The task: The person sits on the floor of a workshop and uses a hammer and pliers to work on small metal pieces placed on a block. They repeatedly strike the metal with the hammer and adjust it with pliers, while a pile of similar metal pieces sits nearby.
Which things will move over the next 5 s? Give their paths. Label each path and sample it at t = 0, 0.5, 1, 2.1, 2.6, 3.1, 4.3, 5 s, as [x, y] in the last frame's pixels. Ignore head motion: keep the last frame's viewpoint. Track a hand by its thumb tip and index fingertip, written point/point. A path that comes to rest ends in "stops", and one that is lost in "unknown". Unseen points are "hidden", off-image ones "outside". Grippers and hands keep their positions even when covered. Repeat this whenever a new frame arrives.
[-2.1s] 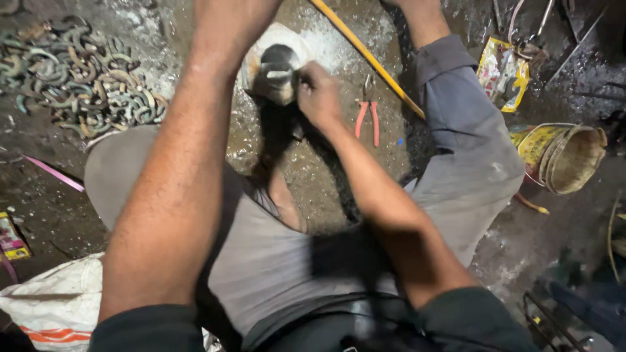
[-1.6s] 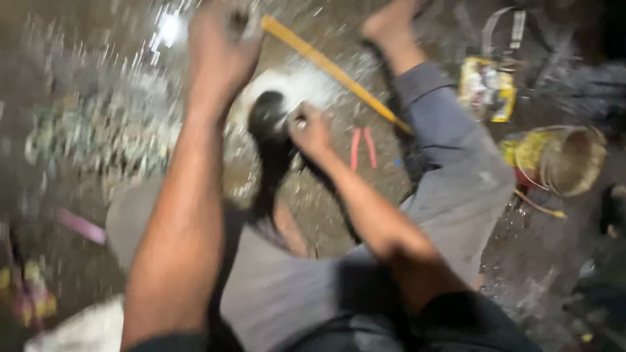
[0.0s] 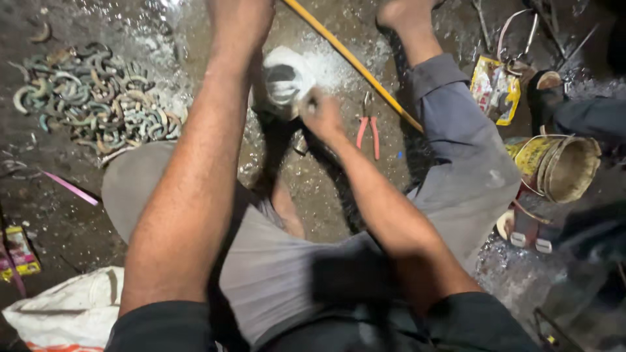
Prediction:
small metal piece with wire: [299, 101] [300, 106] [299, 91] [297, 70] [292, 90] [293, 96] [297, 101] [301, 60]
right hand: [300, 104]/[308, 102] [303, 102]/[307, 102] [305, 102]/[309, 100] [305, 71]/[309, 65] [294, 102]/[296, 98] [298, 96]/[299, 94] [299, 102]/[302, 100] [309, 77]/[314, 75]

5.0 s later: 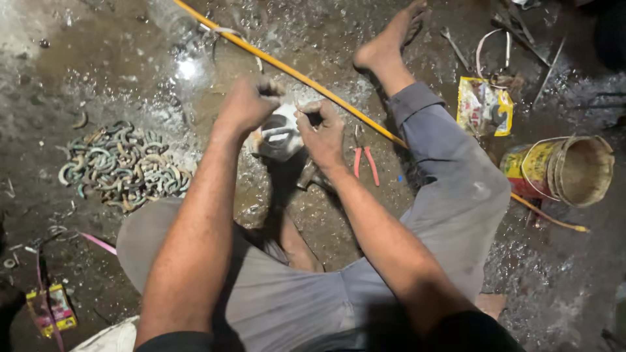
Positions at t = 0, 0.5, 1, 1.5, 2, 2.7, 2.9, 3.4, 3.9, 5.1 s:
red-handled pliers: [363, 154] [363, 154] [363, 154] [363, 154] [363, 154] [363, 154] [363, 154] [363, 155] [364, 155] [357, 123]
small metal piece with wire: [291, 102] [296, 101] [286, 112] [293, 143] [292, 136] [297, 124] [305, 105] [312, 96] [308, 78] [314, 97]
left hand: [280, 97]/[281, 89] [288, 102]/[287, 101] [283, 118]/[280, 106] [268, 81]/[259, 73] [270, 81]/[260, 74] [264, 83]/[257, 77] [294, 107]/[296, 103] [314, 89]/[315, 87] [304, 79]/[308, 79] [311, 97]/[315, 93]
right hand: [300, 115]/[304, 113] [301, 110]/[306, 104] [296, 117]/[301, 111] [299, 151]/[294, 143] [300, 139]/[304, 138] [301, 125]/[305, 125] [316, 107]/[321, 107] [349, 129]/[357, 124] [355, 166]/[363, 167] [355, 150]/[363, 143]

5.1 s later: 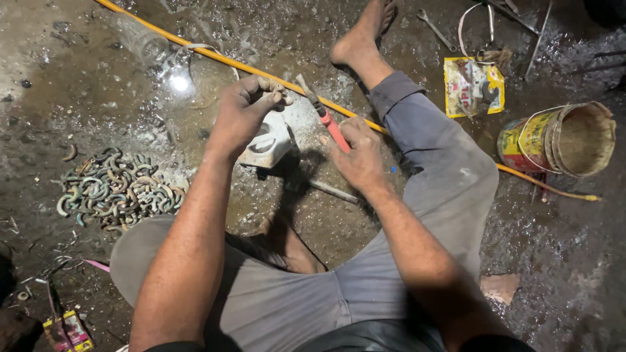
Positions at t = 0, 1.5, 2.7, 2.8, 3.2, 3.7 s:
red-handled pliers: [327, 117] [314, 132] [280, 183] [283, 181] [280, 159] [284, 159]
pale bent wire strip: [202, 47] [202, 47] [152, 10] [192, 18] [186, 33] hidden
left hand: [278, 97]/[282, 92] [279, 103]/[280, 95] [149, 4]/[158, 8] [171, 12]/[177, 12] [198, 31]/[190, 27] unknown
right hand: [331, 144]/[338, 136] [317, 156]/[318, 138] [282, 195]/[277, 190] [282, 195]/[281, 194] [281, 179]/[284, 177] [285, 169]/[288, 169]

